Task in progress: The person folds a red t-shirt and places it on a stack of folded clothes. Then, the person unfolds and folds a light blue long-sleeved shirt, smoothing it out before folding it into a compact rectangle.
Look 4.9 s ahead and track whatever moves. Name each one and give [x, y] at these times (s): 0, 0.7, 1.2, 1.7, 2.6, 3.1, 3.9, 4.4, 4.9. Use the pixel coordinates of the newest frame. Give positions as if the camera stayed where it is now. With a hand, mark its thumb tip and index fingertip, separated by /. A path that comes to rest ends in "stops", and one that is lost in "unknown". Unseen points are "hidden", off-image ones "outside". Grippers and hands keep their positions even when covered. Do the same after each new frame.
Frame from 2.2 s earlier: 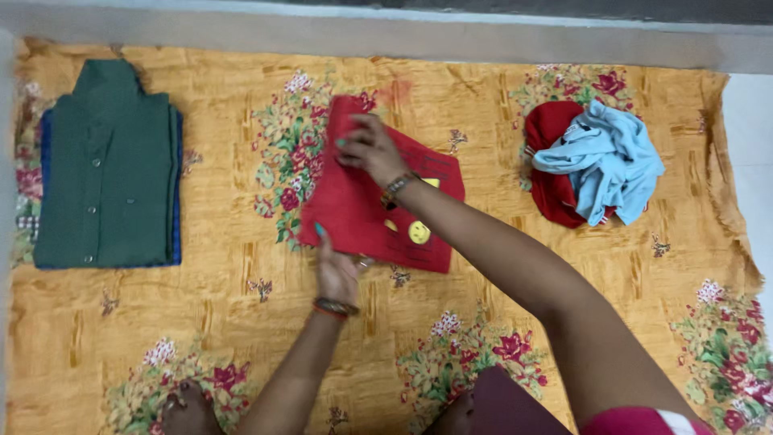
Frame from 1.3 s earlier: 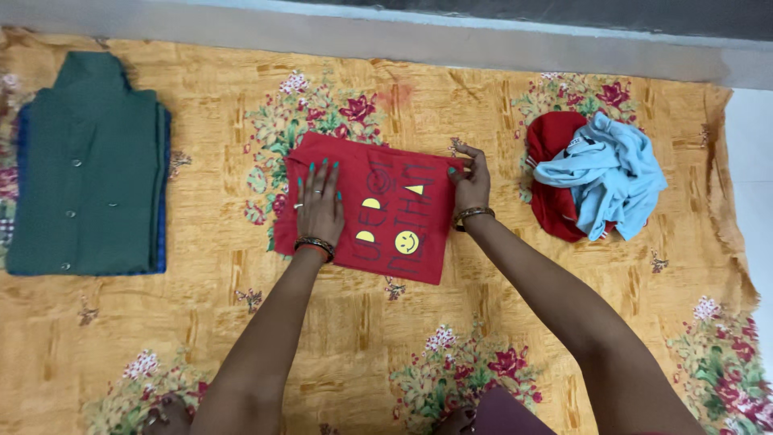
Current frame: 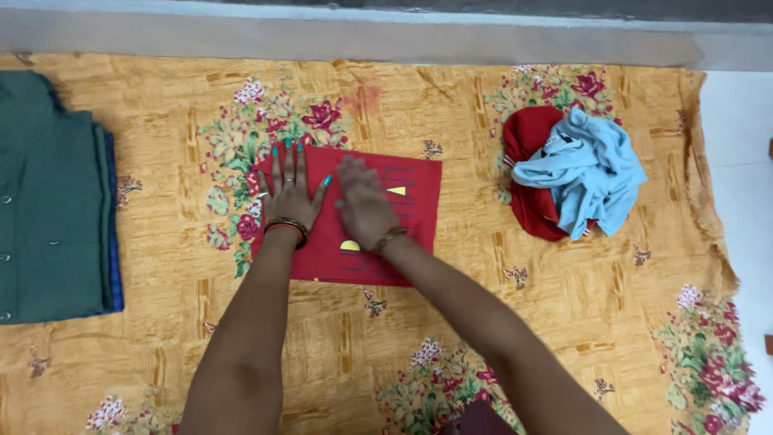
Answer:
left hand: [327, 181]/[297, 147] [379, 213]/[374, 179] [311, 247]/[277, 212] [306, 258]/[280, 218] [297, 247]/[272, 214] [415, 218]/[418, 184] [298, 253]/[285, 218] [297, 261]/[286, 226] [295, 260]/[288, 226]
right hand: [341, 206]/[343, 167] [396, 193]/[418, 160] [394, 195]/[416, 162] [301, 248]/[308, 209] [370, 272]/[411, 253] [370, 274]/[410, 248] [372, 270]/[411, 248] [343, 275]/[362, 238] [402, 278]/[426, 250]

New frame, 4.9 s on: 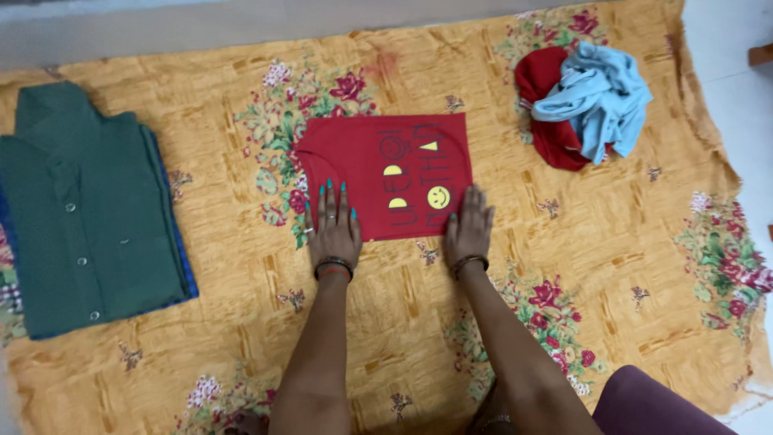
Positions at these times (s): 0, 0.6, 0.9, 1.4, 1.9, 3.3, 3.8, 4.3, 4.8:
red t-shirt with smiley print: [384, 176] [384, 176] [384, 176] [384, 176] [384, 176] [383, 178] [380, 189] [374, 233] [386, 246]
left hand: [354, 215]/[340, 185] [383, 245]/[391, 211] [376, 240]/[383, 207] [370, 240]/[376, 203] [366, 221]/[344, 191] [331, 211]/[299, 195] [379, 217]/[408, 225] [412, 260]/[392, 231] [388, 284]/[383, 242]
right hand: [452, 215]/[470, 186] [412, 241]/[417, 224] [419, 234]/[419, 226] [410, 242]/[421, 234] [422, 216]/[447, 191] [432, 212]/[471, 196] [439, 216]/[442, 213] [468, 265]/[436, 261] [476, 228]/[424, 220]

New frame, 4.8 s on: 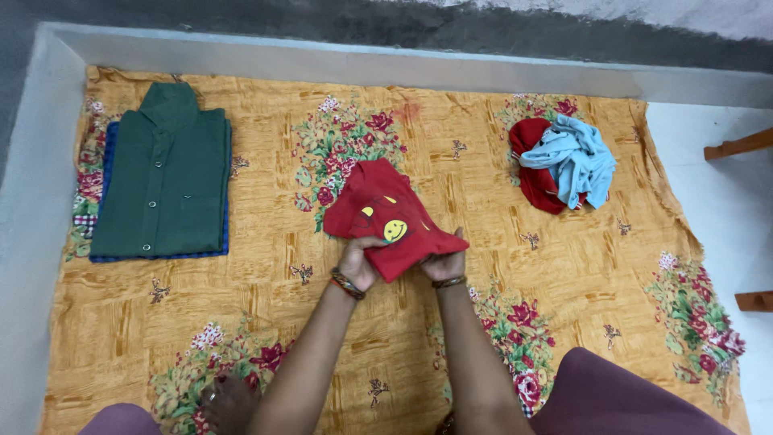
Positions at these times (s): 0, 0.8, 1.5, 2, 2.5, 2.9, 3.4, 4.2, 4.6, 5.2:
red t-shirt with smiley print: [386, 217] [372, 222] [200, 135] [135, 113] [147, 169] [158, 172] [151, 168] [160, 179] stops
left hand: [384, 241]/[385, 215] [329, 218]/[328, 191] [120, 95]/[139, 74] [54, 85]/[56, 52] [91, 193]/[100, 161] [99, 179]/[95, 154] [75, 180]/[61, 144] [124, 237]/[110, 199] [174, 234]/[194, 198] [375, 225]/[401, 185]
right hand: [463, 228]/[422, 219] [411, 221]/[408, 181] [241, 142]/[247, 105] [145, 114]/[150, 68] [173, 207]/[170, 158] [178, 146]/[180, 124] [179, 180]/[192, 142] [167, 271]/[163, 224] [249, 273]/[250, 229] [401, 234]/[400, 166]

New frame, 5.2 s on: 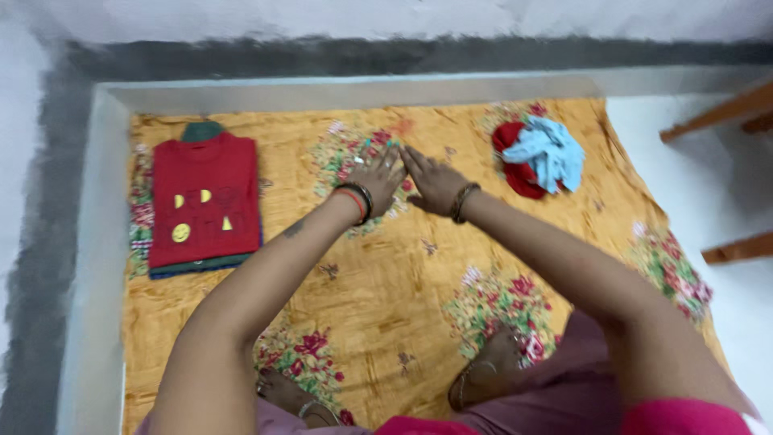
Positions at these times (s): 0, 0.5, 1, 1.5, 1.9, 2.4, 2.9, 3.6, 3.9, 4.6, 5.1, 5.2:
light blue long-sleeved shirt: [548, 152] [548, 152] [548, 152] [546, 142] [551, 125] [526, 124] [454, 148] [423, 175] [423, 177] [464, 105] [427, 154] [412, 156]
left hand: [390, 197]/[407, 164] [512, 133]/[523, 96] [541, 138]/[545, 123] [517, 152]/[514, 145] [537, 133]/[531, 115] [494, 81]/[496, 83] [364, 101]/[369, 104] [360, 186]/[335, 174] [358, 204]/[350, 208] [383, 104]/[387, 98] [313, 126]/[320, 121] [300, 113]/[307, 110]
right hand: [411, 202]/[405, 147] [522, 111]/[521, 96] [562, 126]/[561, 114] [548, 175]/[542, 157] [545, 124]/[538, 119] [534, 138]/[534, 128] [503, 162]/[500, 136] [451, 164]/[458, 147] [449, 178]/[451, 169] [528, 103]/[534, 90] [462, 202]/[452, 192] [450, 211]/[442, 202]

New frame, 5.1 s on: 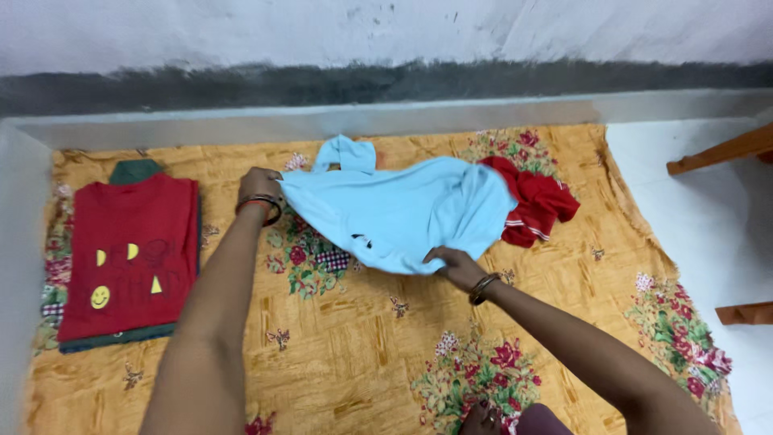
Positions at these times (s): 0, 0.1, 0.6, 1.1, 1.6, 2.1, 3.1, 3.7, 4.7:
light blue long-sleeved shirt: [399, 214] [380, 218] [358, 228] [354, 228] [351, 214] [328, 238] [335, 246] [331, 260] [338, 219]
left hand: [273, 184]/[282, 177] [255, 173]/[265, 169] [257, 206]/[228, 194] [314, 303]/[313, 281] [293, 260]/[292, 260] [229, 289]/[232, 292] [299, 303]/[302, 302] [253, 223]/[239, 224] [281, 203]/[258, 169]
right hand: [436, 272]/[424, 260] [421, 283]/[412, 272] [332, 307]/[321, 283] [427, 252]/[420, 240] [401, 261]/[399, 232] [377, 270]/[374, 265] [442, 244]/[452, 239] [417, 222]/[427, 210] [430, 213]/[439, 185]

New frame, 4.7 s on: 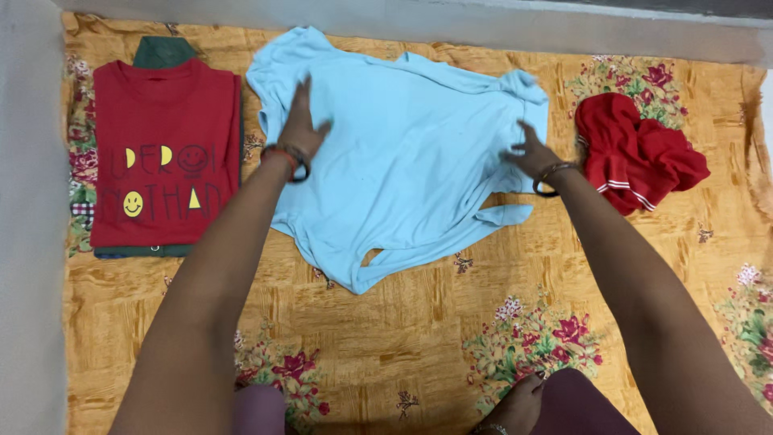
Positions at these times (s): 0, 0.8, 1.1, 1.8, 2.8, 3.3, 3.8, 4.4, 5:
light blue long-sleeved shirt: [396, 151] [380, 153] [379, 138] [383, 139] [402, 173] [396, 169] [387, 166] stops
left hand: [332, 123]/[307, 72] [370, 280]/[363, 243] [359, 224]/[356, 206] [298, 231]/[306, 217] [315, 229]/[313, 232] [263, 220]/[254, 215] [259, 184]/[262, 165] [261, 237]/[266, 218] [252, 178]/[241, 155]
right hand: [505, 158]/[522, 123] [513, 167]/[509, 163] [496, 143]/[489, 131] [517, 188]/[517, 162] [548, 191]/[547, 179] [482, 194]/[482, 185] [490, 206]/[497, 187] [378, 286]/[356, 253] [388, 280]/[373, 271]

